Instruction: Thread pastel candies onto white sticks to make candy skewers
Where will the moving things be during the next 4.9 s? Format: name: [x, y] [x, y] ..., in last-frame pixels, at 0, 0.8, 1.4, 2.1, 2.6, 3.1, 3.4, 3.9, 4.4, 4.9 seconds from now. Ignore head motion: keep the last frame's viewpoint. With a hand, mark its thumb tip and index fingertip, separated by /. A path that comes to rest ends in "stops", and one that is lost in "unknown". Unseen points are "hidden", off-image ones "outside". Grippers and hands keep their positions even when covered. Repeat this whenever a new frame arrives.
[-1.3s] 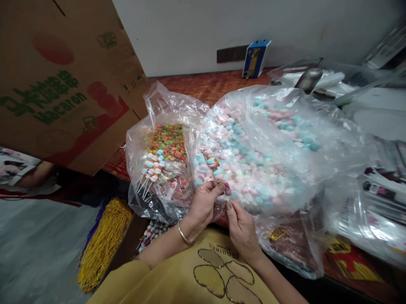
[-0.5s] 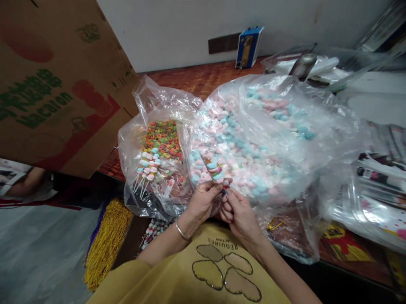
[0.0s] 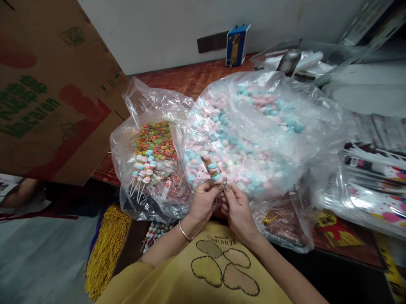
wrapped pastel candy skewer: [213, 170] [210, 169] [238, 179] [262, 184] [249, 169] [258, 244] [254, 186] [247, 183] [217, 222] hidden
gold twist tie: hidden [272, 214] [287, 199] [244, 185] [245, 185] hidden hidden hidden hidden hidden
left hand: [224, 186]/[222, 182] [226, 189]/[220, 189] [225, 185]/[226, 191] [239, 191]/[245, 190] [251, 188]/[243, 188] [243, 211]/[240, 216] [242, 216]/[252, 217] [228, 196]/[242, 202] [222, 216]/[230, 195] [140, 247]/[140, 229]
right hand: [223, 186]/[222, 195] [286, 216]/[277, 214] [290, 213]/[282, 209] [249, 193]/[247, 205] [248, 188]/[246, 185] [244, 213]/[245, 215] [258, 196]/[254, 197] [248, 199]/[248, 206] [217, 195]/[218, 199] [213, 186]/[213, 191]

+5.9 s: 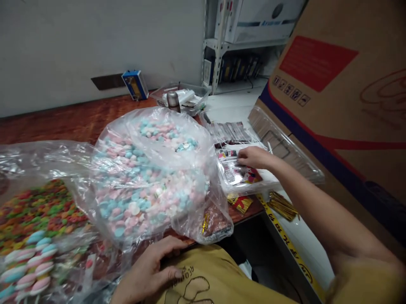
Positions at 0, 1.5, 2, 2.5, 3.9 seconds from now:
clear printed candy wrapper: hidden [231, 132] [133, 195] [132, 207] [123, 233]
left hand: [184, 275]/[192, 247] [178, 236]/[183, 224] [117, 193]/[123, 194] [129, 222]/[134, 214] [117, 225]/[126, 225]
right hand: [240, 161]/[240, 163] [216, 151]/[215, 152] [145, 185]/[145, 182] [134, 186]/[140, 186] [134, 229]/[127, 233]

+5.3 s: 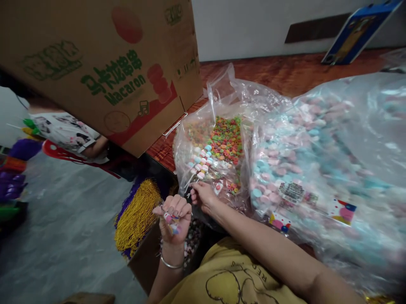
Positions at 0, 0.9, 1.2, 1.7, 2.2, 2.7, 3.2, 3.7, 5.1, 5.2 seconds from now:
pastel candy skewer: [204, 167] [295, 215] [312, 228] [320, 233] [317, 226] [310, 219] [315, 218] [320, 216] [331, 203] [345, 203]
clear printed candy wrapper: [171, 220] [245, 181] [263, 194] [294, 199] [310, 203] [314, 208] [318, 207] [329, 216] [343, 204] [359, 206]
left hand: [158, 204]/[167, 214] [250, 173]/[246, 184] [272, 187]/[258, 192] [312, 191]/[294, 191] [310, 178]/[310, 186] [332, 181]/[319, 193] [331, 185]/[324, 191] [348, 192]/[332, 201] [393, 241]/[377, 236] [402, 255]/[388, 249]
right hand: [190, 180]/[188, 184] [362, 269]/[335, 255] outside/[370, 275] [391, 303]/[367, 289] [369, 285]/[347, 287] [337, 268]/[327, 263] [351, 266]/[330, 271] [348, 254]/[338, 264] [381, 248]/[357, 254] [389, 257]/[362, 266]

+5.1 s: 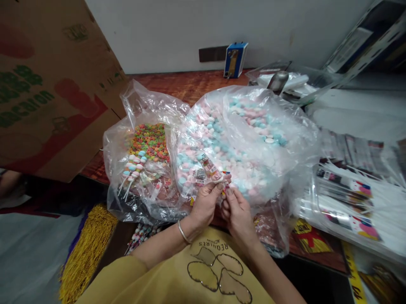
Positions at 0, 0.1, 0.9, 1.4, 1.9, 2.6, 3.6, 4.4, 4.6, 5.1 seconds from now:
pastel candy skewer: [213, 172] [216, 170] [222, 187] [215, 175] [227, 177] [247, 185] [236, 173] [239, 175] [243, 190] [248, 189]
clear printed candy wrapper: [212, 171] [216, 169] [222, 186] [215, 175] [227, 177] [247, 185] [236, 173] [239, 175] [243, 190] [248, 189]
gold twist tie: hidden hidden hidden [252, 222] [262, 208] [232, 190] [232, 186] [236, 190] hidden hidden
left hand: [224, 183]/[228, 184] [224, 189]/[230, 190] [230, 206]/[223, 206] [222, 190]/[215, 191] [225, 188]/[220, 191] [226, 191]/[232, 190] [238, 190]/[229, 187] [239, 194]/[232, 188] [237, 197]/[231, 196] [233, 217]/[244, 222]
right hand: [227, 190]/[225, 200] [226, 193]/[225, 206] [230, 215]/[225, 223] [259, 227]/[253, 225] [265, 218]/[262, 222] [235, 197]/[233, 201] [235, 193]/[231, 190] [241, 195]/[236, 194] [238, 199]/[236, 201] [251, 202]/[248, 202]

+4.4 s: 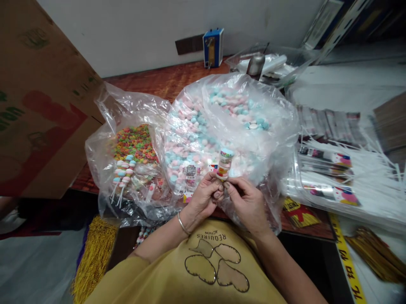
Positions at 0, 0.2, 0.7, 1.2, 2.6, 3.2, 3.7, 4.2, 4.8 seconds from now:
pastel candy skewer: [224, 165] [229, 178] [232, 177] [219, 181] hidden hidden hidden hidden hidden
clear printed candy wrapper: [224, 165] [229, 178] [232, 177] [219, 181] hidden hidden hidden hidden hidden
left hand: [226, 183]/[220, 179] [223, 186]/[219, 186] [220, 207]/[230, 209] [209, 196]/[225, 201] [191, 187]/[187, 189] [181, 180]/[182, 179] [180, 177]/[180, 174] [184, 177]/[186, 178] [182, 176]/[185, 179]
right hand: [227, 184]/[223, 183] [225, 188]/[224, 190] [236, 189]/[233, 190] [225, 191]/[226, 195] [202, 199]/[201, 203] [197, 185]/[200, 185] [199, 182]/[205, 190] [195, 184]/[196, 182] [195, 180]/[203, 190]

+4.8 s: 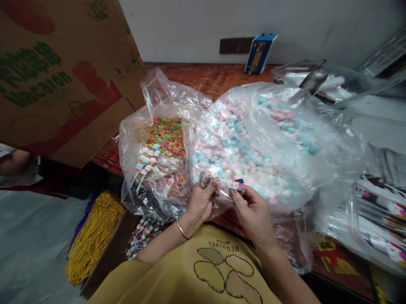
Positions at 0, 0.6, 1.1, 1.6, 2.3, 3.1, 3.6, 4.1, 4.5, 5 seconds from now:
pastel candy skewer: [152, 160] [152, 160] [152, 160] [152, 160] [152, 160] [157, 162] [203, 182] [216, 184] [215, 186] [209, 187]
clear printed candy wrapper: [221, 185] [218, 184] [220, 186] [224, 187] [208, 187] [131, 208] [170, 175] [181, 175] [185, 175] [193, 176]
left hand: [217, 181]/[213, 184] [206, 175]/[208, 181] [216, 178]/[214, 179] [223, 184]/[218, 184] [205, 173]/[200, 183] [115, 200]/[131, 205] [172, 167]/[172, 177] [183, 169]/[182, 175] [189, 172]/[187, 174] [197, 165]/[197, 166]
right hand: [230, 190]/[234, 201] [231, 200]/[230, 193] [233, 200]/[226, 195] [234, 194]/[228, 194] [227, 202]/[225, 189] [152, 181]/[155, 185] [236, 209]/[231, 207] [256, 221]/[251, 214] [251, 220]/[241, 214] [232, 220]/[224, 211]

